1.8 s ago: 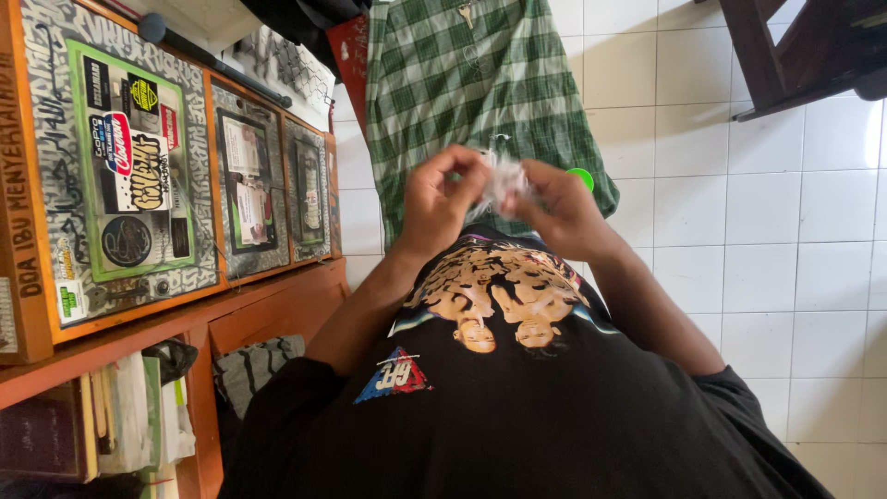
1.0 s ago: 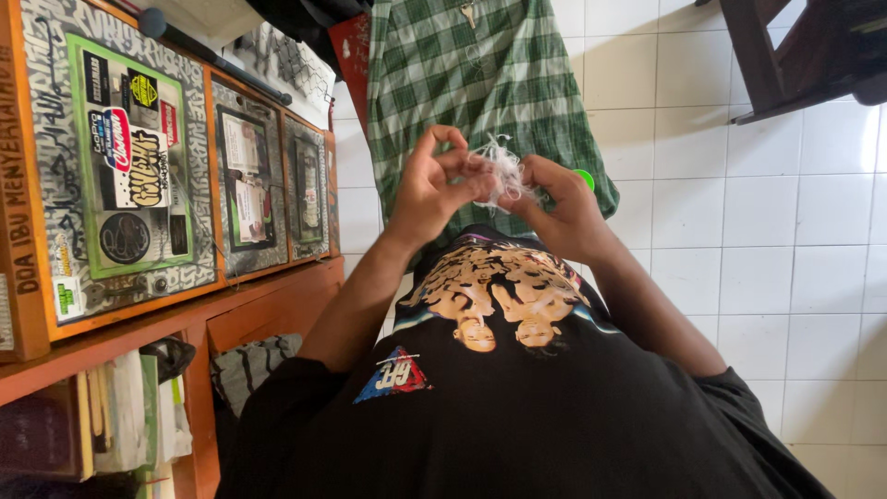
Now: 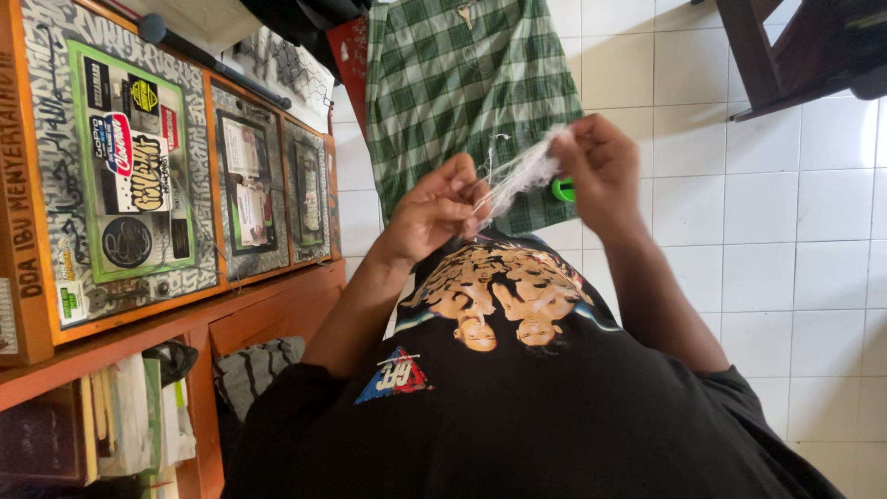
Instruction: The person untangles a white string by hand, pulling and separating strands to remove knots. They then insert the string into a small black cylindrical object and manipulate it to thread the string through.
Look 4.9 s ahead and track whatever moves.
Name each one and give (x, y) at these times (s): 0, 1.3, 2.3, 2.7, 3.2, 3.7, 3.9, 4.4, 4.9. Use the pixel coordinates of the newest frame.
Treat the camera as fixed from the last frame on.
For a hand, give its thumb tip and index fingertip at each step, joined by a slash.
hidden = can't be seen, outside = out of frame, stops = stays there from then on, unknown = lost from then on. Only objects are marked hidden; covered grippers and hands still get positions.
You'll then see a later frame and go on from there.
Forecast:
tangled white string: (528, 169) (556, 162) (625, 124) (641, 116) (618, 123) (571, 118) (531, 162) (517, 173) (541, 165)
left hand: (473, 206)/(458, 190) (428, 161)/(408, 158) (468, 211)/(457, 234) (441, 214)/(433, 229) (413, 212)/(410, 225) (454, 177)/(444, 152) (511, 182)/(508, 157) (452, 152)/(466, 169) (481, 203)/(468, 211)
right hand: (554, 141)/(555, 144) (583, 154)/(600, 135) (649, 90)/(652, 97) (663, 86)/(670, 95) (642, 93)/(647, 95) (600, 117)/(602, 123) (560, 145)/(555, 148) (527, 190)/(523, 171) (582, 127)/(572, 134)

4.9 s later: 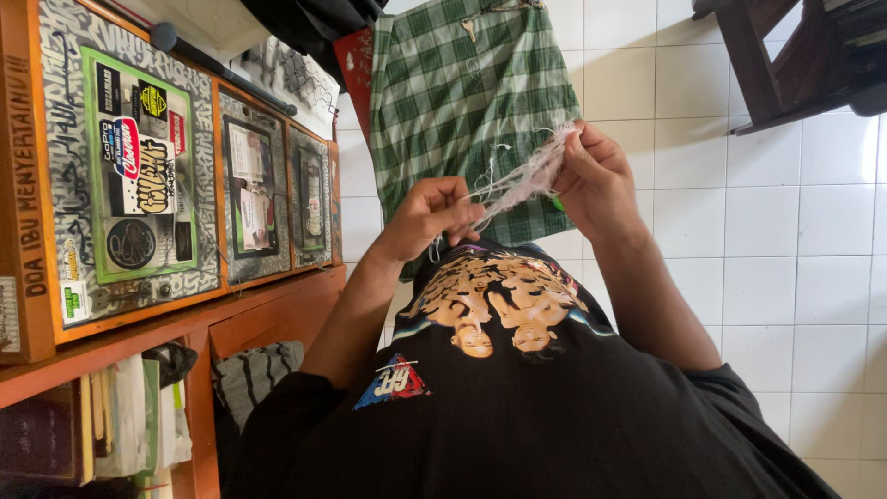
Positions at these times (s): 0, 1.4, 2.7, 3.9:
tangled white string: (535, 172) (469, 178) (493, 196) (472, 226)
left hand: (475, 209)/(462, 216) (435, 171)/(451, 173) (465, 185)/(475, 198) (468, 193)/(471, 199)
right hand: (575, 135)/(565, 142) (555, 151)/(548, 162) (508, 186)/(509, 186) (502, 227)/(503, 209)

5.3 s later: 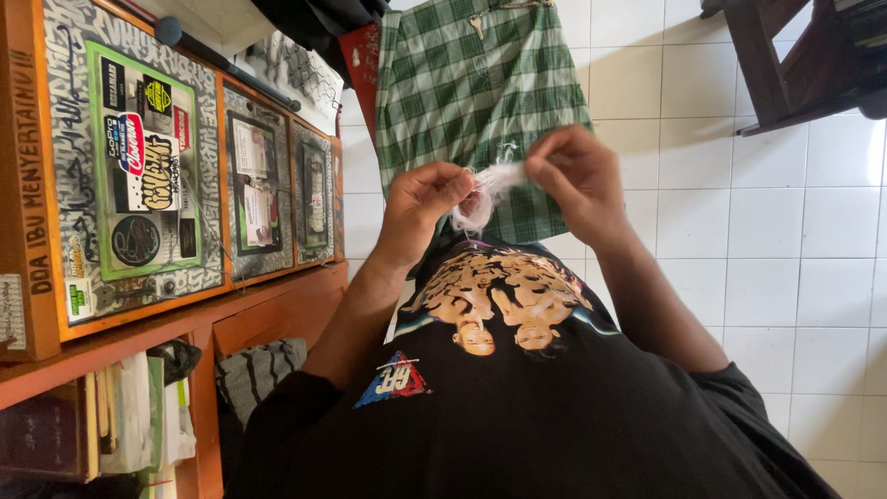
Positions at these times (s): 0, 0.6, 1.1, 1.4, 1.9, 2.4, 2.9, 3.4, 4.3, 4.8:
tangled white string: (485, 190) (490, 166) (498, 170) (506, 187) (488, 184) (473, 172) (487, 180) (502, 191) (460, 139) (570, 152)
left hand: (462, 182)/(474, 186) (484, 188)/(489, 177) (459, 176)/(465, 173) (500, 193)/(501, 184) (472, 178)/(474, 183) (432, 153)/(440, 155) (469, 171)/(471, 176) (494, 194)/(489, 192) (375, 121)/(380, 123) (340, 147)/(339, 150)
right hand: (532, 169)/(536, 167) (504, 183)/(512, 178) (547, 165)/(558, 164) (517, 191)/(527, 185) (525, 195)/(534, 186) (521, 199)/(531, 196) (529, 200)/(535, 199) (508, 197)/(518, 183) (624, 204)/(622, 217) (855, 141)/(820, 164)

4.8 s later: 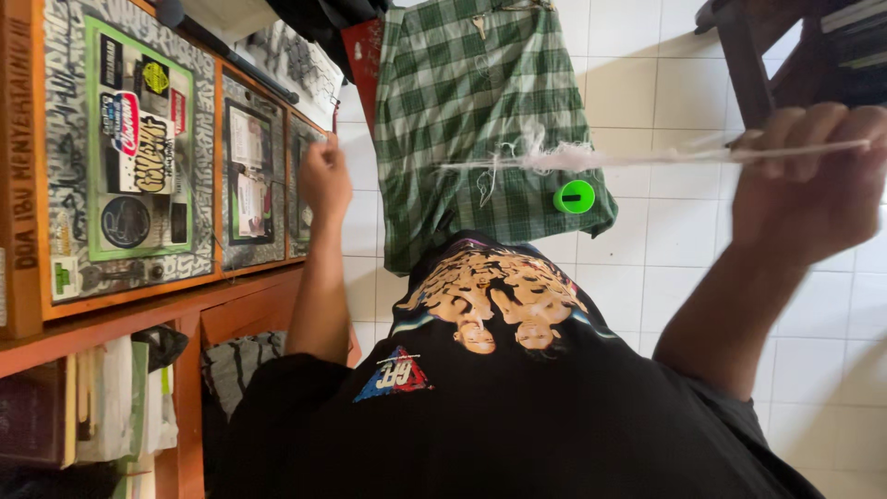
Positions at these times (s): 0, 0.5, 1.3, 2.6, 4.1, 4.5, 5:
tangled white string: (565, 157) (644, 164) (677, 147) (549, 152) (581, 54) (574, 55) (578, 116)
left hand: (337, 147)/(335, 150) (350, 180)/(348, 179) (291, 177)/(282, 176) (423, 143)/(428, 157) (471, 152)/(480, 162) (287, 187)/(292, 201) (376, 150)/(374, 159)
right hand: (838, 151)/(805, 172) (809, 107)/(804, 97) outside/(875, 103) (657, 79)/(615, 99) (602, 51)/(576, 72) (606, 53)/(578, 68) (603, 106)/(577, 102)

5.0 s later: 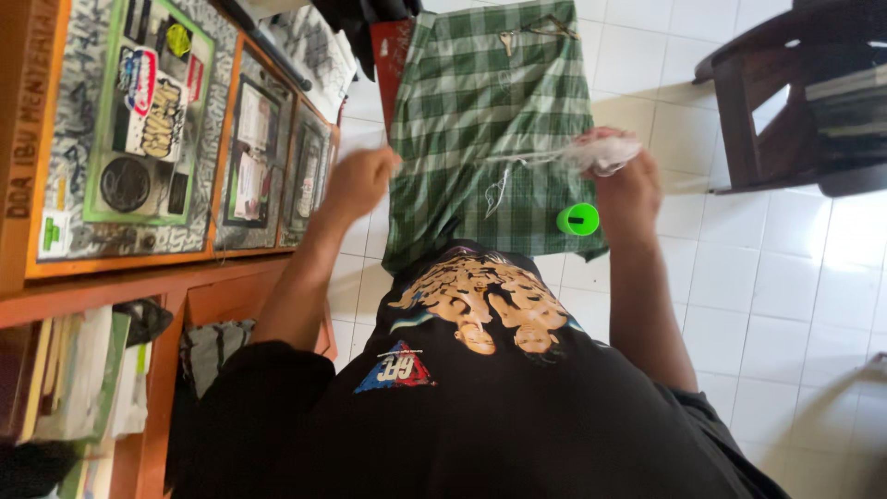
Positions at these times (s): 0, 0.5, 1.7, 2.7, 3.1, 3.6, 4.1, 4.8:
tangled white string: (600, 151) (651, 155) (464, 219) (562, 183) (660, 166) (535, 159) (578, 151) (619, 126)
left hand: (397, 157)/(393, 165) (393, 175)/(357, 198) (433, 144)/(436, 157) (272, 109)/(283, 126) (252, 110)/(255, 115) (515, 178)/(508, 169) (555, 156)/(552, 158) (592, 164)/(588, 164)
right hand: (627, 145)/(602, 138) (701, 132)/(692, 137) (480, 165)/(472, 186) (583, 162)/(574, 177) (697, 123)/(687, 132) (556, 145)/(543, 99) (615, 117)/(625, 88) (631, 97)/(628, 97)

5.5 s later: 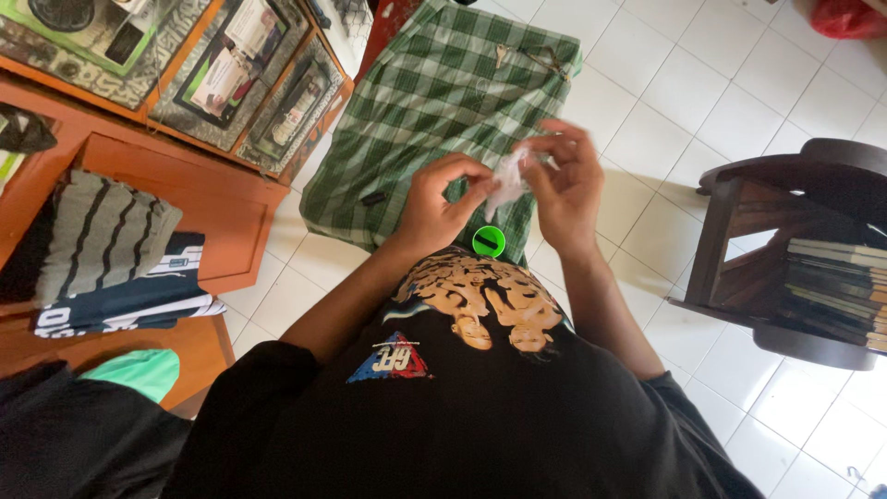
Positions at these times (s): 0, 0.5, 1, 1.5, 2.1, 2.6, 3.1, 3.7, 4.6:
tangled white string: (507, 177) (505, 176) (445, 145) (329, 95) (369, 121) (408, 145) (392, 142) (373, 114) (383, 115)
left hand: (495, 184)/(488, 180) (475, 179)/(472, 178) (382, 129)/(385, 134) (279, 83)/(286, 81) (335, 86)/(345, 85) (401, 159)/(404, 150) (377, 132)/(368, 128) (331, 95)/(340, 102) (340, 90)/(348, 99)
right hand: (530, 162)/(537, 142) (536, 173)/(529, 181) (604, 161)/(581, 185) (700, 163)/(679, 198) (514, 160)/(516, 155) (428, 156)/(428, 157) (478, 162)/(466, 182) (487, 157)/(473, 174) (454, 174)/(466, 201)

